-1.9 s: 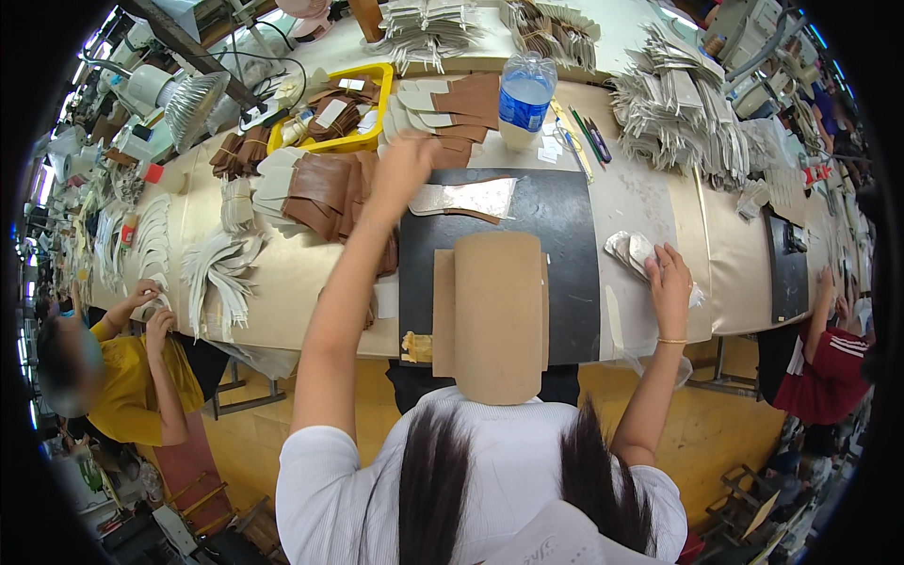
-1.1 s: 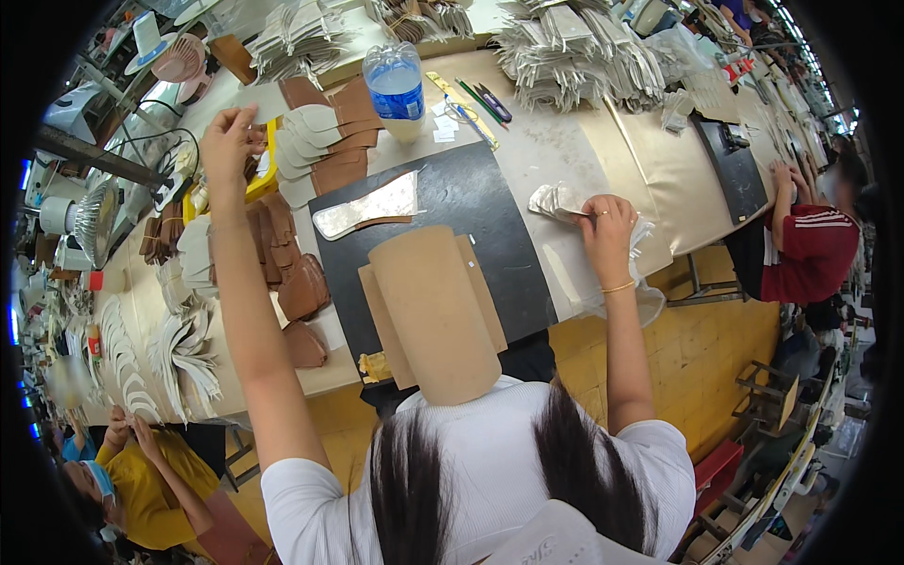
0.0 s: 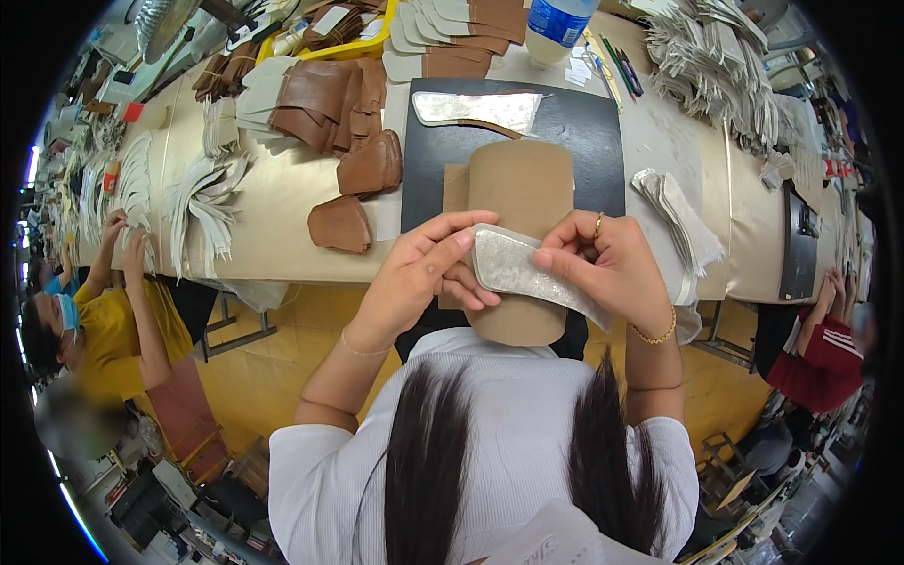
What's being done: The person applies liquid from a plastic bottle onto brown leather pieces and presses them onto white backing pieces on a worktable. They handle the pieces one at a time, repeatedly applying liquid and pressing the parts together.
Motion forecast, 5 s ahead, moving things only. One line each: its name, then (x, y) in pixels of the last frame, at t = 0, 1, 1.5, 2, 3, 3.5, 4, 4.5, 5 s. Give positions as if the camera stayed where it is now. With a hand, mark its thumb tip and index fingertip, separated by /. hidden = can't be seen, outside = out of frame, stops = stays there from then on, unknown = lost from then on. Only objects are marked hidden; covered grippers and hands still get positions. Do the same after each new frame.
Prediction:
brown and grey leather piece: (517, 264) (528, 270) (522, 274) (515, 268) (503, 256) (494, 89) (476, 121) stops
white backing piece: (537, 274) (530, 273) (519, 275) (508, 274) (502, 268) (493, 96) (477, 117) stops
brown and grey leather piece: (472, 11) (472, 11) (472, 11) (472, 11) (472, 11) (472, 11) (472, 11) (472, 11) outside
left hand: (464, 230)/(491, 223) (471, 248)/(473, 254) (465, 250)/(469, 256) (454, 251)/(460, 256) (448, 252)/(453, 253) (414, 90)/(418, 90) (410, 63)/(399, 55) (452, 14)/(432, 3) outside
right hand: (538, 257)/(547, 252) (560, 276)/(560, 241) (550, 271)/(567, 230) (564, 247)/(588, 206) (613, 250)/(575, 197) (707, 231)/(695, 211) (675, 223)/(689, 209) (676, 224)/(691, 213) (696, 228)/(702, 223)

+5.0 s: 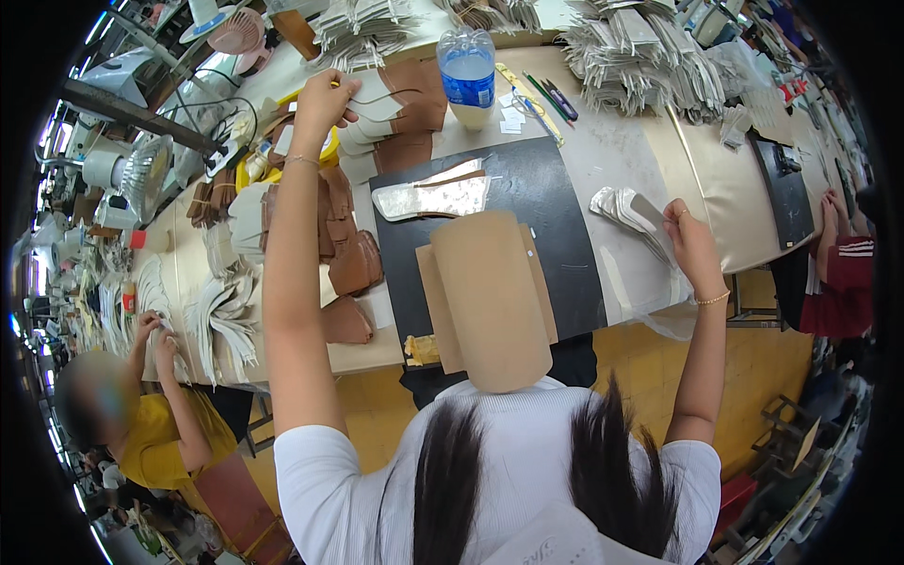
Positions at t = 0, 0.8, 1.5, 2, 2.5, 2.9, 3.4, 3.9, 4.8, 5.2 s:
brown and grey leather piece: (388, 85) (400, 95) (487, 260) (497, 324) (497, 326) (497, 327) (503, 332) (498, 337) (468, 351) (488, 334)
white backing piece: (658, 222) (664, 226) (682, 216) (516, 333) (505, 330) (505, 331) (506, 332) (498, 337) (469, 351) (491, 338)
left hand: (360, 84)/(352, 91) (370, 86)/(366, 101) (420, 241)/(426, 231) (442, 314)/(463, 321) (423, 302)/(462, 319) (452, 324)/(461, 333) (452, 324)/(459, 330) (445, 327)/(452, 332) (446, 339)/(455, 336) (442, 334)/(453, 331)
right hand: (668, 225)/(671, 219) (674, 225)/(677, 220) (694, 221)/(693, 212) (524, 322)/(535, 314) (505, 317)/(515, 312) (503, 318)/(515, 313) (526, 330)/(527, 301) (528, 323)/(535, 284) (494, 400)/(467, 330) (578, 303)/(550, 250)

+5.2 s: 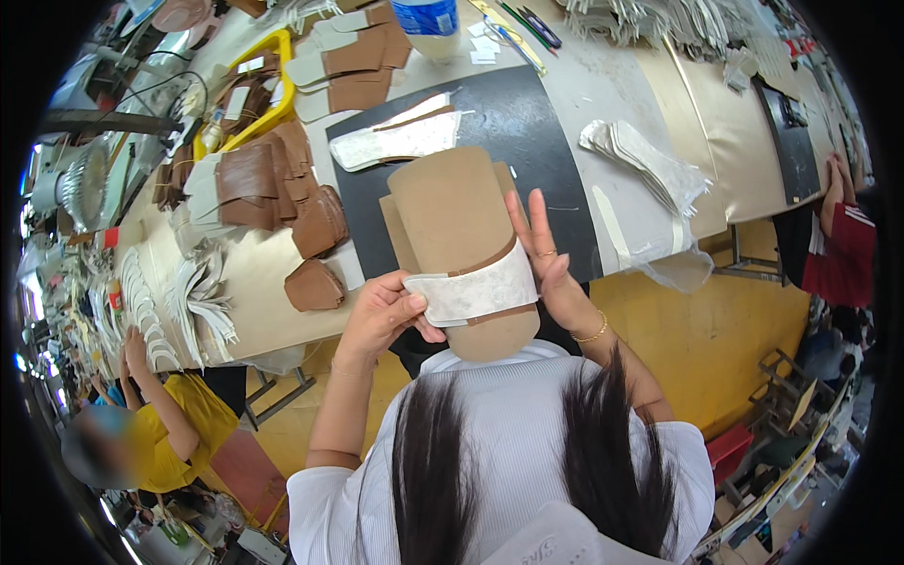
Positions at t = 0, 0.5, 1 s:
brown and grey leather piece: (470, 285) (392, 136) (406, 144)
white backing piece: (473, 291) (392, 127) (404, 138)
left hand: (414, 294)/(428, 288) (322, 147)/(325, 135) (312, 79)/(289, 60)
right hand: (568, 252)/(533, 190) (652, 151)/(656, 134) (649, 158)/(656, 149)

